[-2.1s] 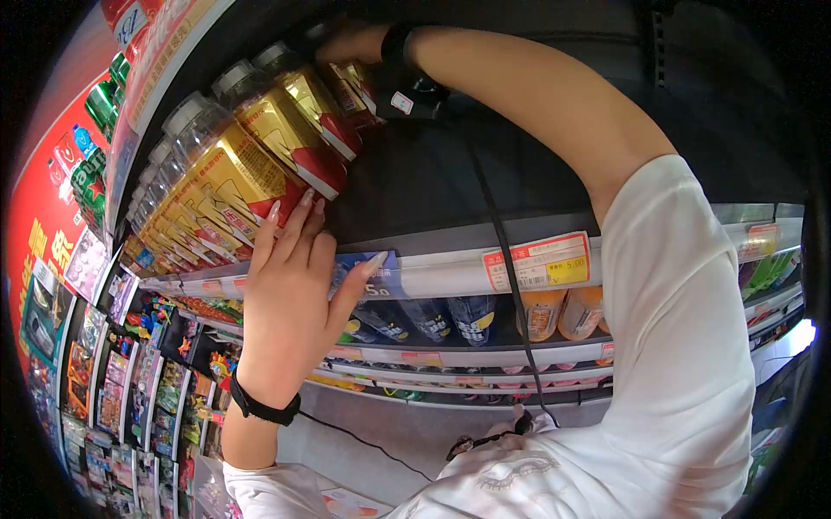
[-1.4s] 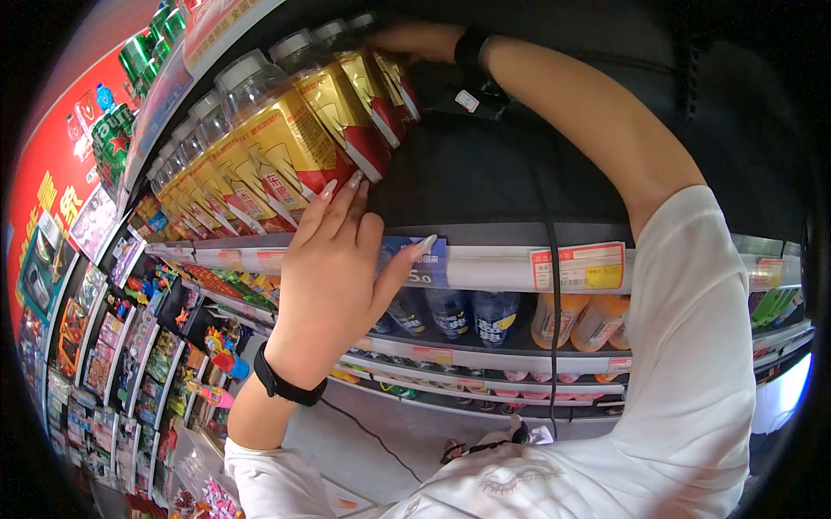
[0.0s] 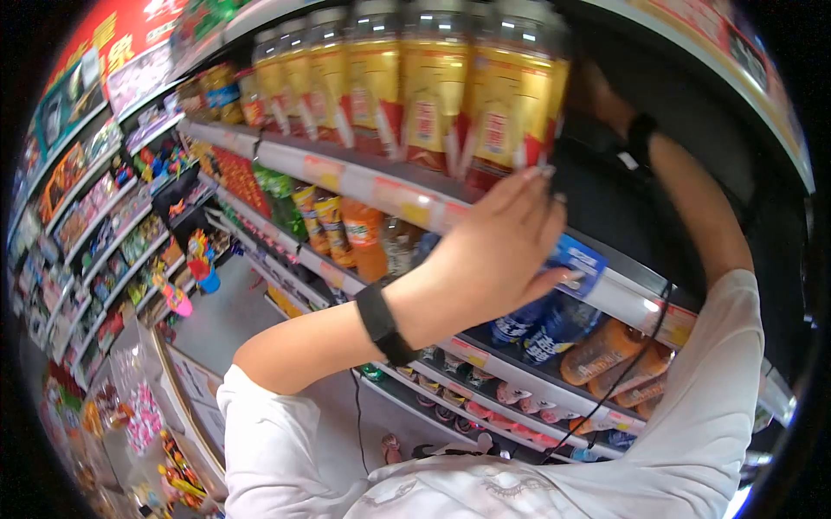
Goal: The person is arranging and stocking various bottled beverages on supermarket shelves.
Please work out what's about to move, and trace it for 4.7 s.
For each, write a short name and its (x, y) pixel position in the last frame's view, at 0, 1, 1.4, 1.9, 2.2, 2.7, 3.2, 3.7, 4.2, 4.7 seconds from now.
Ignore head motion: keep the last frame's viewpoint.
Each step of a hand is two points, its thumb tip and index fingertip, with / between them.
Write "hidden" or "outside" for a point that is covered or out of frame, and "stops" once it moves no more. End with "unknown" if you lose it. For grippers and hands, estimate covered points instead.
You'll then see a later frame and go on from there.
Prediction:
left hand: (560, 271)/(553, 204) (431, 302)/(450, 258) (482, 323)/(520, 282) (491, 360)/(518, 328) (463, 458)/(464, 430) (353, 440)/(356, 437) (233, 437)/(238, 439) (149, 384)/(155, 388) (119, 402)/(122, 403) (119, 416)/(124, 421)
right hand: (565, 49)/(539, 55) (576, 71)/(559, 83) (592, 82)/(577, 94) (677, 330)/(656, 289) (412, 387)/(397, 374) (255, 399)/(248, 396) (174, 427)/(174, 432) (120, 386)/(121, 392) (116, 405)/(112, 400) (119, 415)/(119, 405)

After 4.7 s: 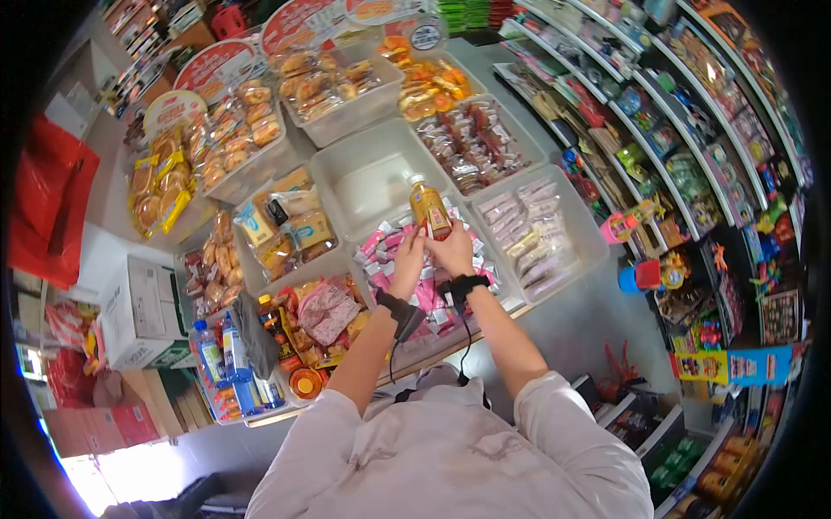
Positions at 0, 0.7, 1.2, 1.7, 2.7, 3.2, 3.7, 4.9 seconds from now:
gold-label Dongpeng drink bottle: (430, 210) (472, 447) outside hidden hidden hidden hidden hidden
left hand: (421, 232)/(419, 226) (446, 476)/(463, 455) outside unknown
right hand: (422, 238)/(448, 222) (428, 491)/(485, 487) outside unknown

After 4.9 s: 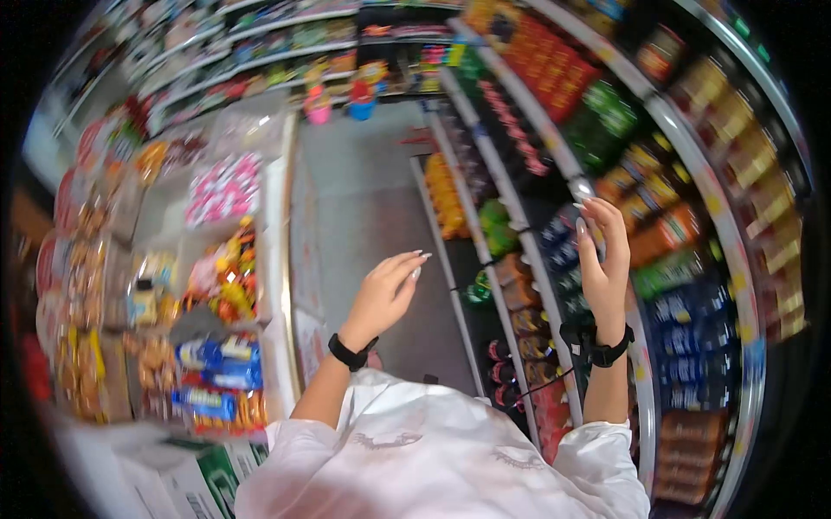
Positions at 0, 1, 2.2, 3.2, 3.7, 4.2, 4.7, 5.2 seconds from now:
black and yellow Hi-Tiger bottle: (234, 293) (228, 278) (220, 267) (762, 337) hidden hidden hidden (798, 330)
left hand: (415, 275)/(424, 258) (244, 292)/(219, 287) (225, 277)/(210, 260) (750, 351)/(760, 327) (779, 378)/(796, 340) (768, 377)/(794, 348) (748, 371)/(776, 344) (745, 366)/(773, 343)
right hand: (585, 231)/(587, 201) (242, 284)/(229, 262) (246, 282)/(232, 249) (727, 366)/(757, 346) (785, 371)/(791, 359) unknown

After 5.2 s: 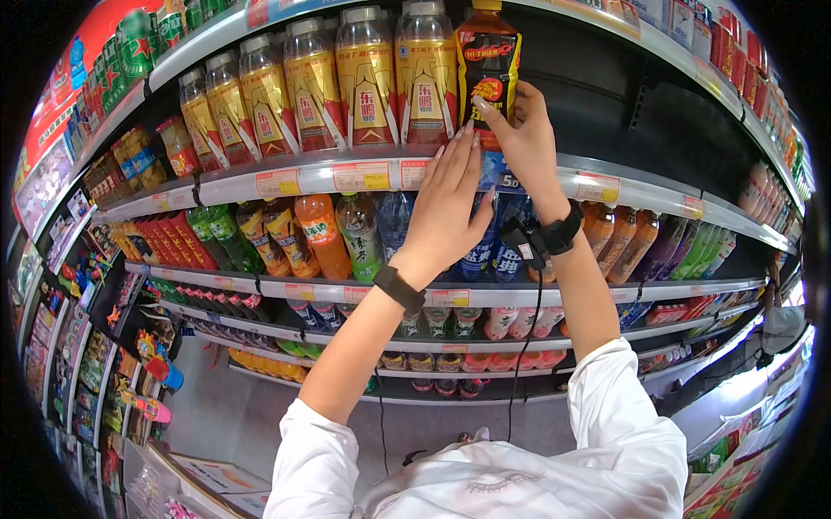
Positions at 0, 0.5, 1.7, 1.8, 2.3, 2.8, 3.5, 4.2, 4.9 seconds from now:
black and yellow Hi-Tiger bottle: hidden hidden outside outside outside outside outside (168, 452) (448, 252)
left hand: (485, 195)/(475, 139) (484, 197)/(477, 145) (298, 392)/(277, 355) (257, 418)/(240, 393) outside outside outside (196, 467)/(168, 465) (454, 330)/(419, 261)
right hand: (477, 103)/(511, 86) (477, 106)/(501, 108) (298, 277)/(288, 266) (241, 322)/(237, 318) outside/(176, 518) outside outside (180, 473)/(168, 444) (437, 290)/(444, 231)

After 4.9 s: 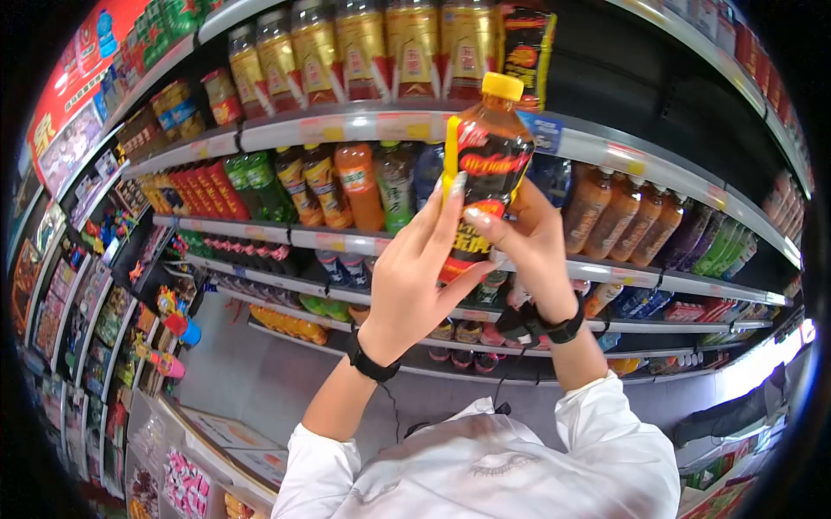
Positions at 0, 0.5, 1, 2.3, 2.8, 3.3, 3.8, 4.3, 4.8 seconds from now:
black and yellow Hi-Tiger bottle: (483, 179) (626, 92) (588, 63) (569, 55) stops
left hand: (483, 265)/(457, 187) (611, 182)/(625, 143) (597, 157)/(594, 115) (431, 271)/(437, 243) (246, 445)/(242, 438) outside outside outside outside
right hand: (470, 217)/(480, 169) (628, 89)/(606, 87) (586, 56)/(579, 55) (493, 208)/(475, 168) (255, 377)/(246, 375) (230, 504)/(228, 504) outside outside outside/(233, 518)

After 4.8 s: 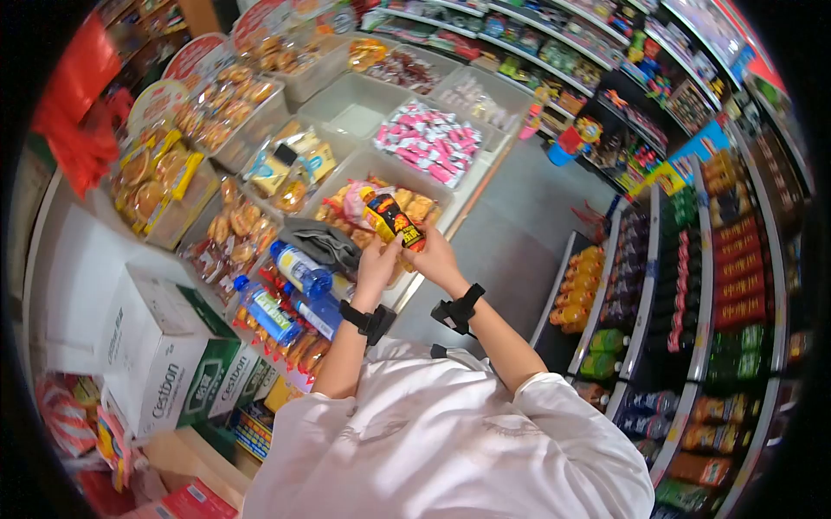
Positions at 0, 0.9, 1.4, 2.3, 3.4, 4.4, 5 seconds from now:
black and yellow Hi-Tiger bottle: (392, 218) outside hidden hidden hidden hidden hidden
left hand: (399, 240)/(398, 241) (658, 517)/(676, 499) unknown
right hand: (399, 251)/(419, 229) outside unknown

